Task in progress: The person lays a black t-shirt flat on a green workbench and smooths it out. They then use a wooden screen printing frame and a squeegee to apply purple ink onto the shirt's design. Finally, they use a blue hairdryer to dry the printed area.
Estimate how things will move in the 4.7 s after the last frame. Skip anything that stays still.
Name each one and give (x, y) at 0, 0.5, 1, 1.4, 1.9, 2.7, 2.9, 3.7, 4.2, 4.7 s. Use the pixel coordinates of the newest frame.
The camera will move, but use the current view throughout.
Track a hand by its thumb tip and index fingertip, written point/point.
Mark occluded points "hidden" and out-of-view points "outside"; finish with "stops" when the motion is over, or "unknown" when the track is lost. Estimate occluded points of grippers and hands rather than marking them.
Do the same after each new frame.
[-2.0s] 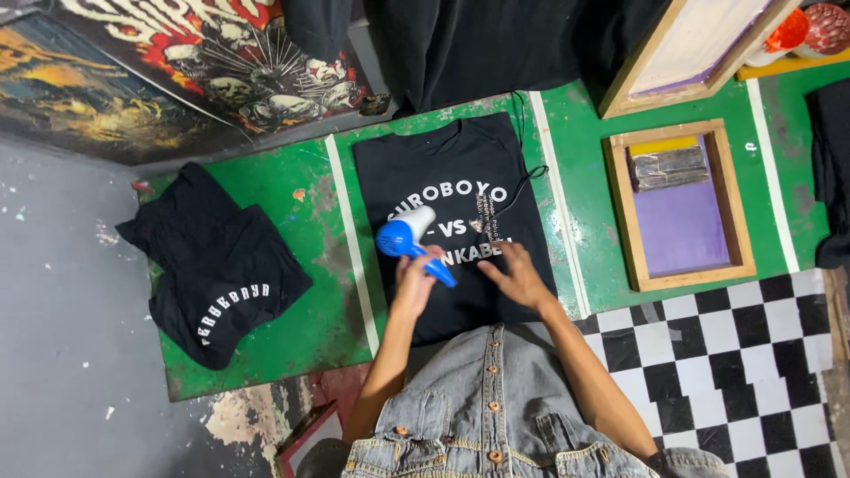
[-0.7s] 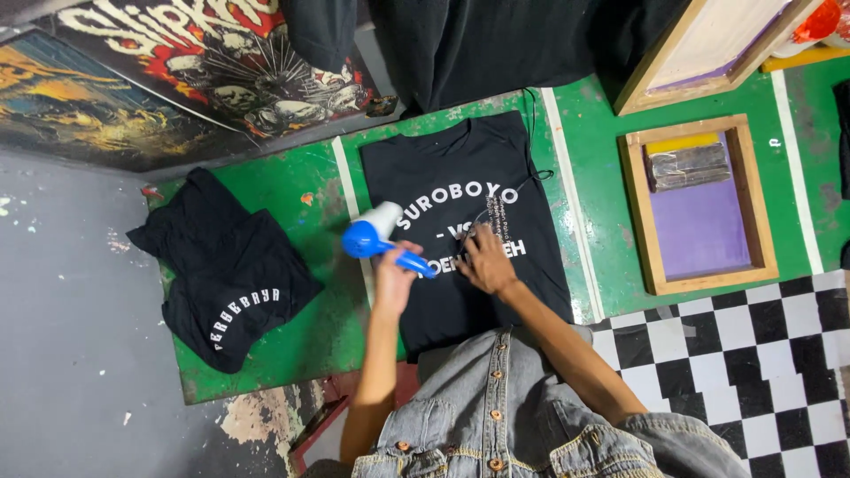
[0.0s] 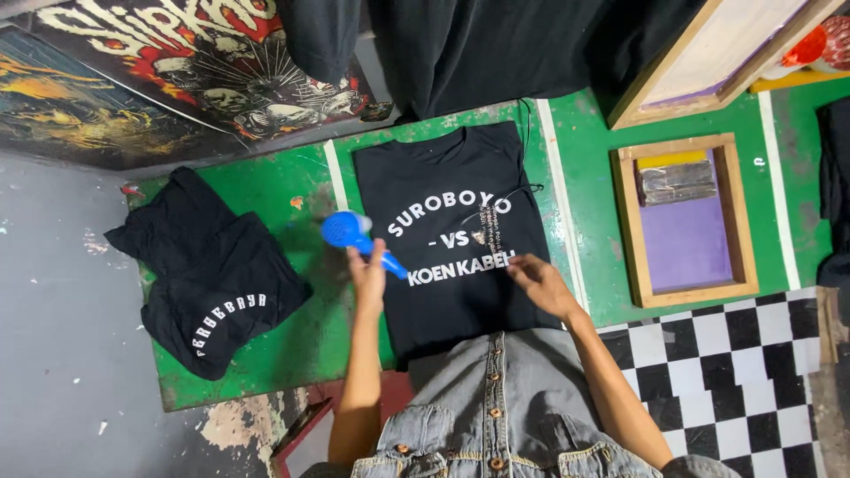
blue hairdryer: (349, 234) (502, 223) (650, 224) (427, 294) (580, 222) (443, 278) (515, 236) (498, 244) (533, 228) (531, 227)
left hand: (381, 239)/(368, 241) (517, 279)/(509, 255) (410, 259)/(385, 240) (510, 276)/(510, 249) (455, 268)/(447, 241) (514, 274)/(516, 245) (476, 262)/(470, 237) (501, 276)/(504, 248) (464, 285)/(460, 257) (475, 308)/(461, 275)
right hand: (508, 271)/(505, 263) (484, 246)/(488, 246) (624, 237)/(624, 244) (435, 311)/(442, 303) (563, 240)/(566, 249) (451, 283)/(456, 279) (503, 258)/(513, 254) (499, 275)/(503, 263) (525, 251)/(532, 250) (520, 249)/(526, 251)

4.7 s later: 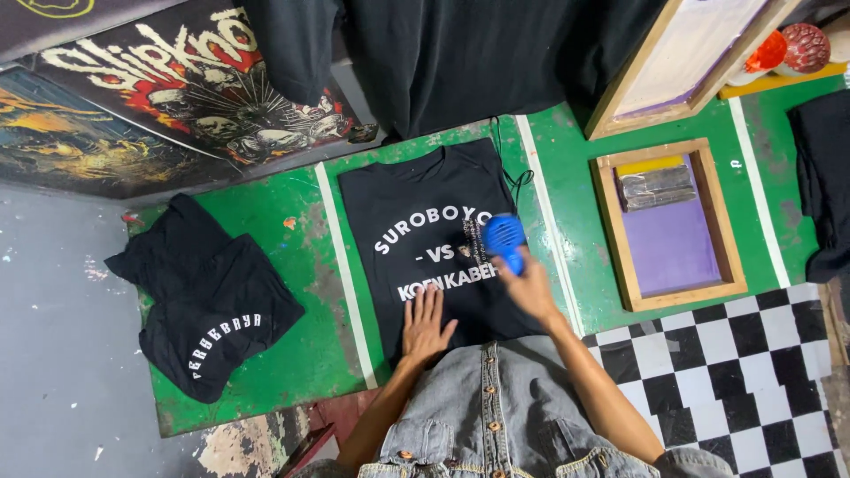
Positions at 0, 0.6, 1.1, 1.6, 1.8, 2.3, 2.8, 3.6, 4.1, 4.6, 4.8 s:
blue hairdryer: (503, 239) (460, 273) (550, 239) (404, 327) (429, 304) (637, 238) (418, 298) (562, 244) (418, 316) (506, 246) (570, 230)
left hand: (457, 321)/(443, 290) (435, 324)/(429, 295) (436, 309)/(421, 282) (512, 314)/(510, 281) (480, 307)/(472, 284) (429, 297)/(412, 270) (442, 302)/(434, 289) (442, 304)/(432, 274) (451, 298)/(452, 300) (456, 294)/(445, 264) (420, 287)/(404, 262)
right hand: (494, 260)/(500, 262) (465, 300)/(468, 289) (530, 258)/(534, 268) (423, 350)/(425, 336) (442, 321)/(443, 308) (609, 249)/(610, 258) (440, 307)/(440, 296) (546, 268)/(554, 275) (462, 309)/(464, 294) (497, 268)/(502, 271) (549, 246)/(550, 259)

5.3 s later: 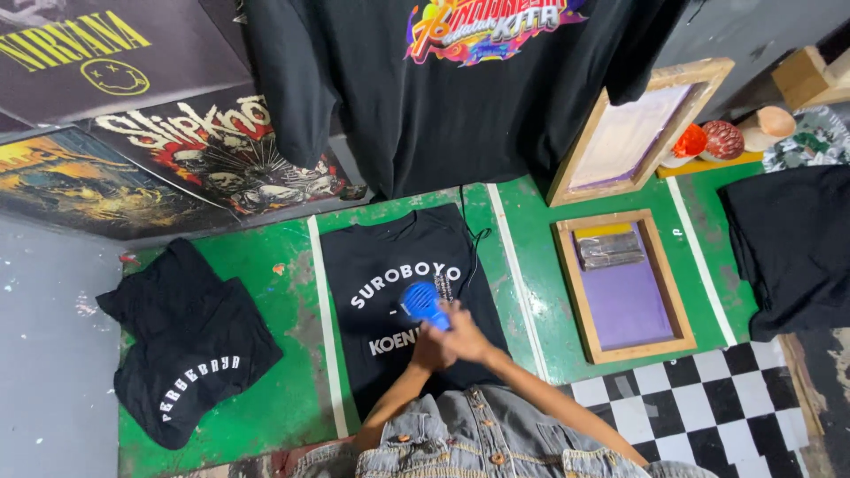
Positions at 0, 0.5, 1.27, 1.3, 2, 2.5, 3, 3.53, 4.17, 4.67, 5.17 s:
blue hairdryer: (424, 303) (448, 287) (430, 305) (421, 312) (491, 277) (421, 296) (419, 306) (459, 287) (401, 298) (478, 262) (375, 308)
left hand: (447, 332)/(444, 320) (438, 333)/(429, 310) (472, 355)/(476, 352) (470, 353)/(474, 349) (394, 320)/(382, 295) (472, 327)/(468, 297) (415, 308)/(415, 281) (418, 306)/(413, 280) (438, 317)/(443, 292) (386, 300)/(375, 276) (444, 306)/(443, 278)
right hand: (443, 316)/(440, 304) (446, 314)/(448, 306) (433, 328)/(430, 323) (427, 334)/(426, 329) (486, 296)/(490, 300) (424, 322)/(427, 312) (418, 324)/(424, 319) (450, 305)/(459, 307) (407, 320)/(408, 311) (468, 278)/(475, 285) (398, 316)/(400, 306)

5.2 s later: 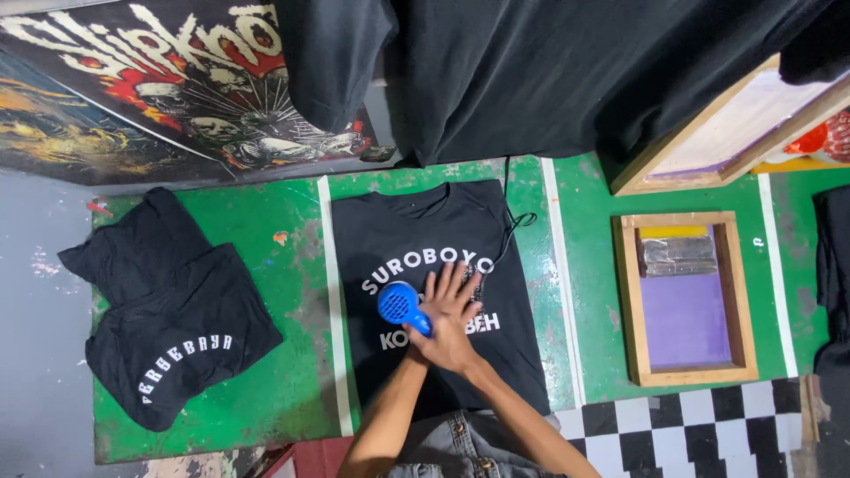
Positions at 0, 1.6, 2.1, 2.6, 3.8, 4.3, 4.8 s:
blue hairdryer: (401, 305) (557, 269) (415, 304) (494, 270) (491, 283) (486, 303) (468, 310)
left hand: (479, 306)/(480, 273) (390, 288)/(378, 260) (459, 284)/(473, 262) (435, 289)/(430, 261) (411, 301)/(403, 272) (462, 336)/(454, 310) (439, 331)/(433, 303)
right hand: (427, 317)/(430, 305) (538, 288)/(542, 295) (423, 327)/(427, 315) (488, 299)/(488, 289) (489, 309)/(495, 301) (484, 329)/(492, 324) (471, 337)/(476, 327)

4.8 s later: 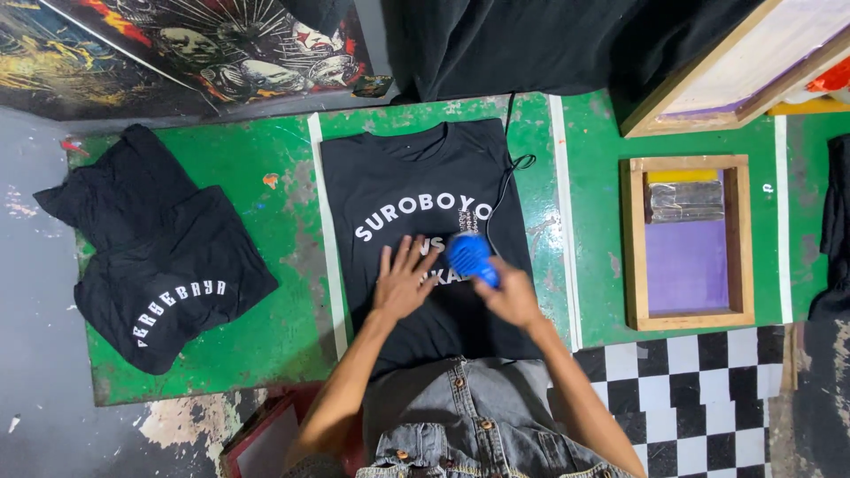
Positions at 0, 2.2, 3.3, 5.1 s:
blue hairdryer: (470, 258) (379, 294) (483, 240) (418, 299)
left hand: (439, 280)/(434, 252) (496, 317)/(507, 290) (455, 285)/(447, 256) (484, 316)/(495, 281)
right hand: (472, 283)/(478, 275) (390, 317)/(396, 306) (471, 265)/(476, 264) (422, 321)/(430, 305)

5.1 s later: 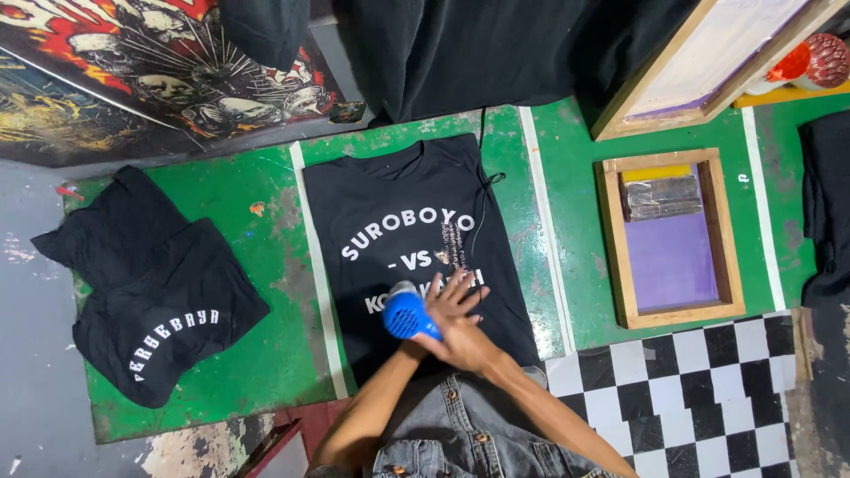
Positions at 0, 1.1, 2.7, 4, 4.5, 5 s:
blue hairdryer: (408, 315) (402, 320) (371, 331) (372, 309) (480, 240) (599, 241)
left hand: (479, 327)/(488, 291) (501, 335)/(510, 304) (499, 329)/(507, 300) (484, 298)/(490, 268) (434, 262)/(436, 235) (404, 239)/(394, 209)
right hand: (412, 336)/(420, 319) (416, 340)/(424, 326) (384, 355)/(392, 337) (378, 328)/(387, 304) (468, 257)/(476, 263) (579, 253)/(572, 266)

